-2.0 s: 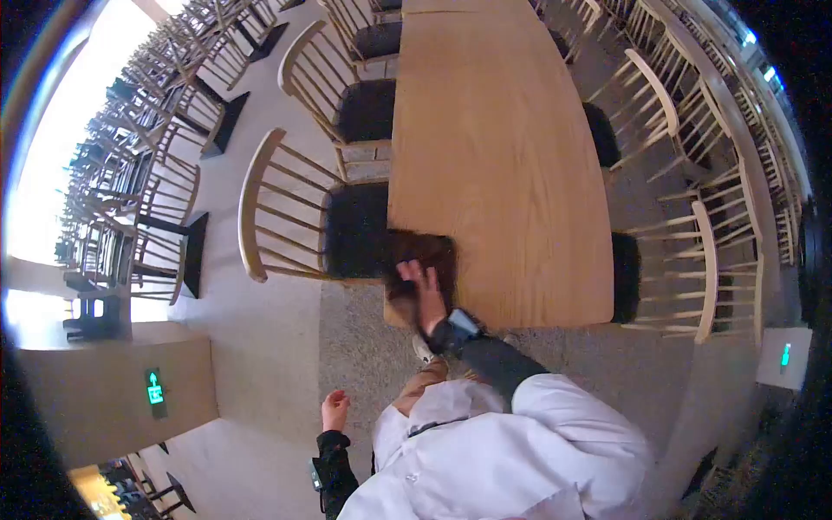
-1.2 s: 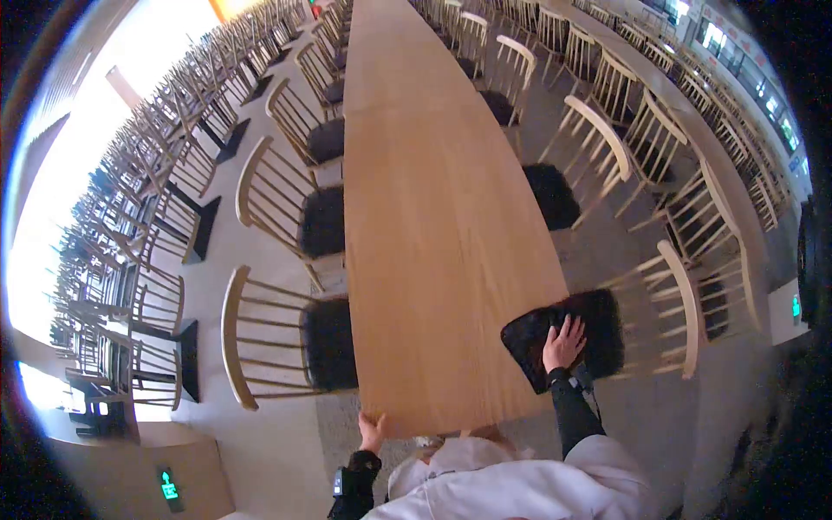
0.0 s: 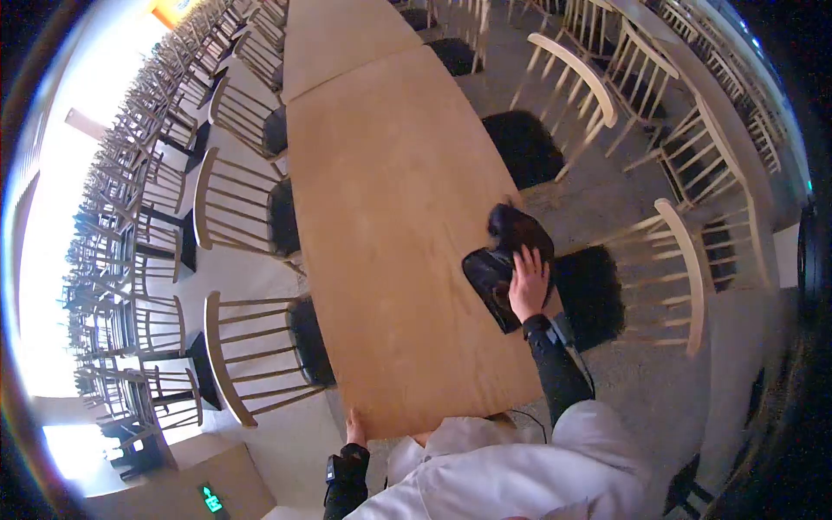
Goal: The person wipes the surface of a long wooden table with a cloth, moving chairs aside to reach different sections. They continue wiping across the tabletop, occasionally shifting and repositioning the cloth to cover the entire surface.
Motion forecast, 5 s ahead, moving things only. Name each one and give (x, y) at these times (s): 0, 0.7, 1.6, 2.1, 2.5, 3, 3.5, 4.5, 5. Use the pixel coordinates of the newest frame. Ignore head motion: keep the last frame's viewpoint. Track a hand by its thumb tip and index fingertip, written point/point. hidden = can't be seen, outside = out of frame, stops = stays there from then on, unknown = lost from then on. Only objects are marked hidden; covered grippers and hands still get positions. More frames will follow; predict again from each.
dark brown cloth: (510, 264) (354, 342) (475, 342) (336, 338) (376, 210) (515, 236) (486, 374) (650, 414) (723, 360)
left hand: (352, 409)/(360, 410) (355, 415)/(358, 414) (366, 409)/(359, 418) (374, 415)/(361, 416) (372, 420)/(359, 420) (367, 415)/(359, 416) (374, 408)/(358, 403) (641, 413)/(638, 396) (684, 331)/(671, 320)
right hand: (514, 272)/(515, 255) (352, 351)/(340, 346) (459, 368)/(463, 350) (324, 351)/(313, 343) (385, 214)/(375, 200) (525, 245)/(528, 219) (478, 395)/(474, 377) (664, 420)/(664, 406) (736, 362)/(732, 351)

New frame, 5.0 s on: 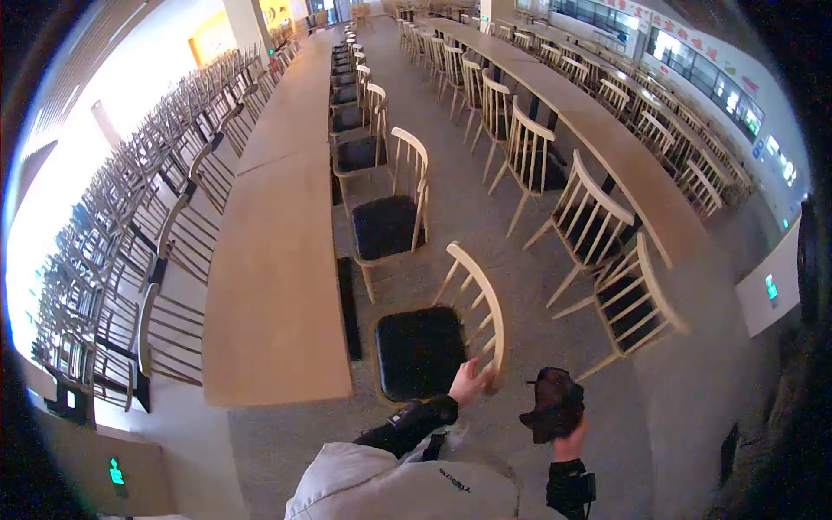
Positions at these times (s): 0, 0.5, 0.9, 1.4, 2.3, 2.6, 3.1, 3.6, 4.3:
dark brown cloth: (553, 404) (597, 337) (558, 271) (521, 208) (432, 140) (416, 142) (403, 138) (315, 112) (305, 233)
wooden chair with black seat: (394, 214) (394, 214) (394, 214) (394, 214) (399, 189) (395, 194) (397, 215) (399, 225) (399, 225)
left hand: (490, 371)/(480, 361) (510, 325)/(488, 315) (510, 324)/(491, 311) (493, 261)/(469, 255) (408, 182)/(420, 189) (420, 191)/(419, 195) (440, 228)/(444, 233) (441, 213)/(462, 224) (385, 178)/(392, 177)
right hand: (580, 407)/(569, 394) (610, 330)/(599, 323) (571, 261)/(560, 260) (528, 195)/(520, 196) (432, 131)/(425, 135) (407, 136)/(403, 138) (399, 135)/(391, 142) (317, 111)/(301, 111) (319, 220)/(315, 230)

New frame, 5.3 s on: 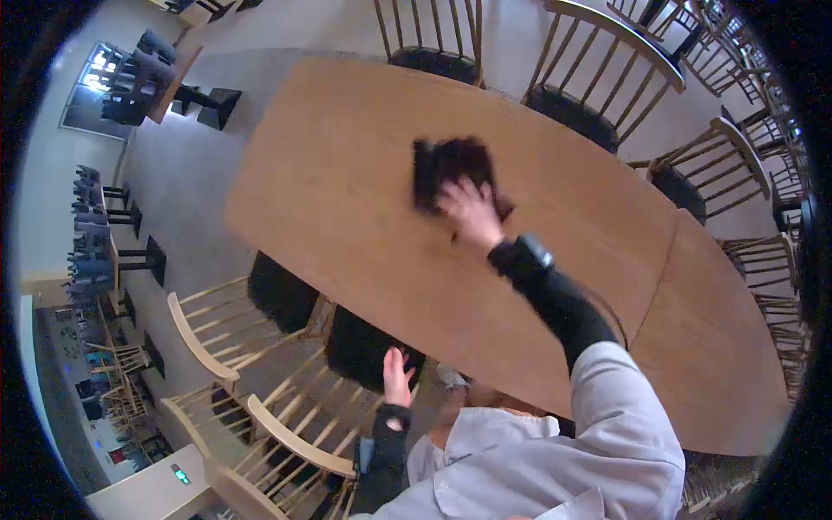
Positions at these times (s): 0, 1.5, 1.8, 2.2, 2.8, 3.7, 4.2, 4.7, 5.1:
dark brown cloth: (456, 179) (509, 246) (484, 365) (558, 239) (606, 198) (580, 310) (647, 205) (588, 373) (594, 381)
left hand: (393, 350)/(396, 346) (397, 313)/(416, 307) (411, 311)/(411, 309) (411, 318)/(405, 314) (410, 320)/(409, 313) (463, 340)/(471, 340) (458, 347)/(467, 344) (462, 337)/(467, 338) (463, 341)/(468, 347)
right hand: (456, 228)/(439, 204) (503, 290)/(494, 259) (479, 402)/(470, 382) (553, 265)/(547, 240) (588, 235)/(586, 207) (563, 315)/(567, 295) (636, 193)/(641, 178) (568, 388)/(576, 372) (574, 389)/(583, 377)

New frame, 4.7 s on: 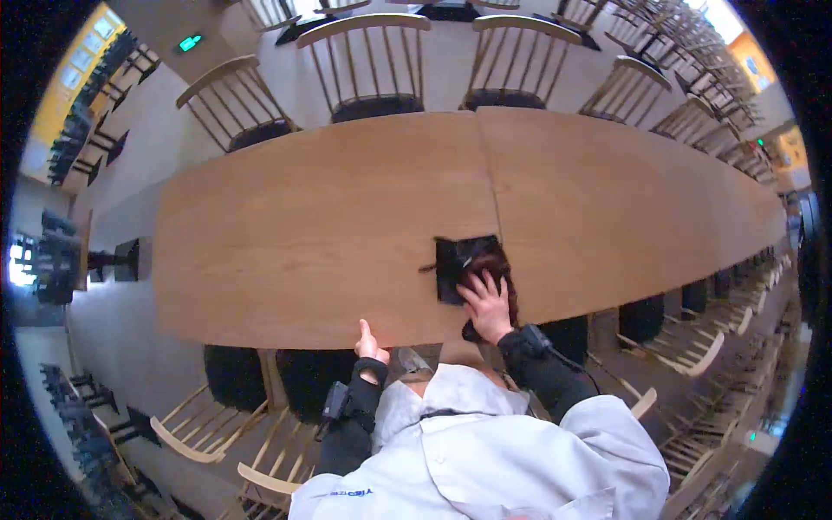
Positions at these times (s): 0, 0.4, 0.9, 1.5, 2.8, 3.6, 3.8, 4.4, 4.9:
dark brown cloth: (473, 279) (490, 284) (505, 253) (494, 125) (519, 264) (514, 264) (511, 263) (572, 279) (539, 188)
wooden chair with black seat: (578, 357) (578, 357) (578, 357) (578, 357) (578, 357) (555, 368) (553, 382) (533, 432) (544, 415)
left hand: (358, 320)/(370, 321) (362, 323)/(374, 327) (469, 282)/(457, 249) (447, 300)/(427, 254) (495, 299)/(502, 262) (530, 272)/(529, 242) (528, 270)/(526, 240) (568, 307)/(582, 290) (554, 198)/(555, 178)
right hand: (467, 304)/(461, 285) (477, 302)/(474, 286) (498, 279)/(495, 260) (484, 126)/(483, 114) (622, 393)/(647, 399) (610, 422)/(607, 425) (608, 440)/(607, 441) (586, 484)/(594, 489) (651, 435)/(666, 436)

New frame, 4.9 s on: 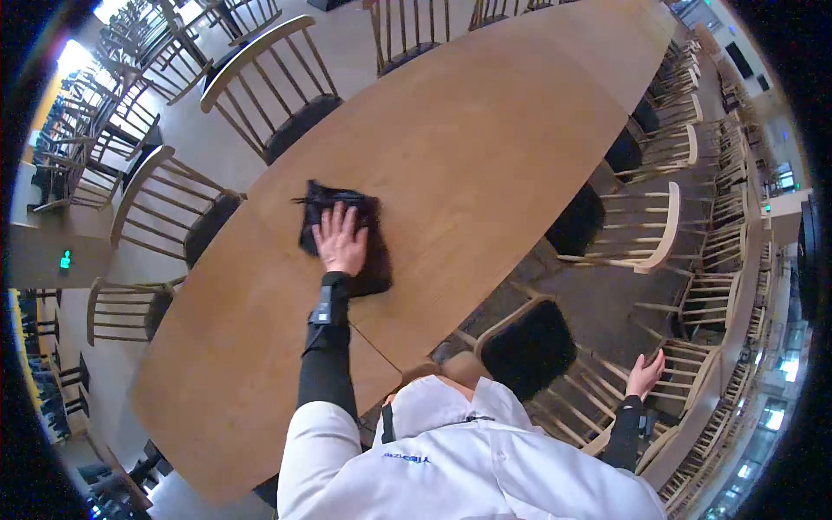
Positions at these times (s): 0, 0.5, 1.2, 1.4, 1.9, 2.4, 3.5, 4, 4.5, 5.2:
dark brown cloth: (345, 235) (417, 281) (411, 190) (343, 232) (293, 189) (452, 140) (524, 177) (482, 204) (570, 163) (474, 130)
wooden chair with black seat: (605, 224) (605, 224) (616, 228) (618, 234) (619, 241) (616, 241) (605, 230) (606, 229) (611, 229) (605, 241)
left hand: (367, 232)/(355, 210) (442, 296)/(438, 271) (434, 191)/(420, 169) (357, 216)/(333, 206) (296, 165)/(272, 173) (477, 145)/(464, 122) (543, 185)/(530, 161) (498, 213)/(487, 187) (586, 187)/(592, 170) (484, 129)/(473, 111)
right hand: (643, 357)/(662, 350) (584, 283)/(599, 269) (665, 229)/(679, 228) (663, 243)/(669, 251) (665, 260)/(664, 265) (666, 267)/(667, 269) (662, 259)/(660, 263) (661, 236)/(662, 239) (661, 245)/(663, 240) (660, 266)/(661, 265)

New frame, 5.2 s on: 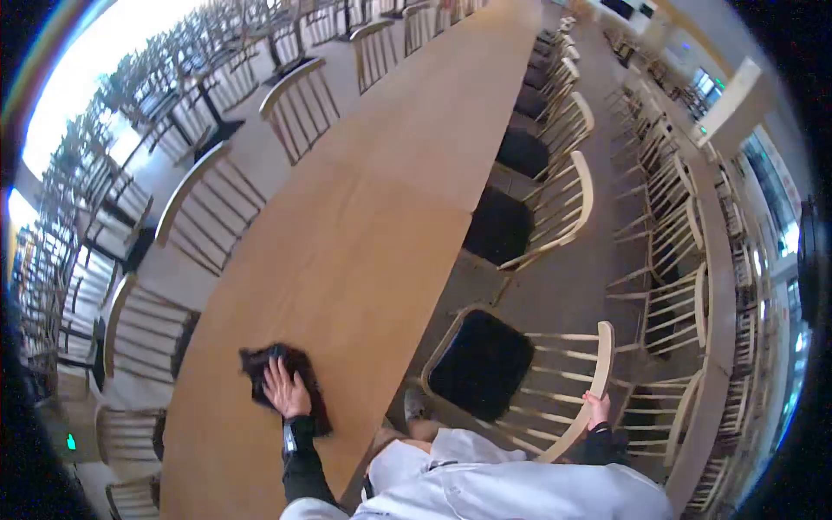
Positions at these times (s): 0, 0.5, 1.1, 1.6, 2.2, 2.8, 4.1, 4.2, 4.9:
dark brown cloth: (285, 383) (355, 381) (343, 304) (244, 437) (214, 343) (337, 328) (345, 356) stops
left hand: (296, 374)/(278, 357) (380, 385)/(372, 362) (360, 300)/(350, 280) (242, 422)/(223, 419) (213, 324)/(198, 321) (361, 338)/(353, 314) (371, 352)/(358, 330) stops
right hand: (590, 395)/(594, 388) (587, 394)/(590, 389) (592, 397)/(597, 392) (596, 394)/(612, 388) (591, 416)/(608, 403) (597, 414)/(603, 408) (586, 411)/(600, 404) (587, 411)/(602, 404) (591, 399)/(614, 392)

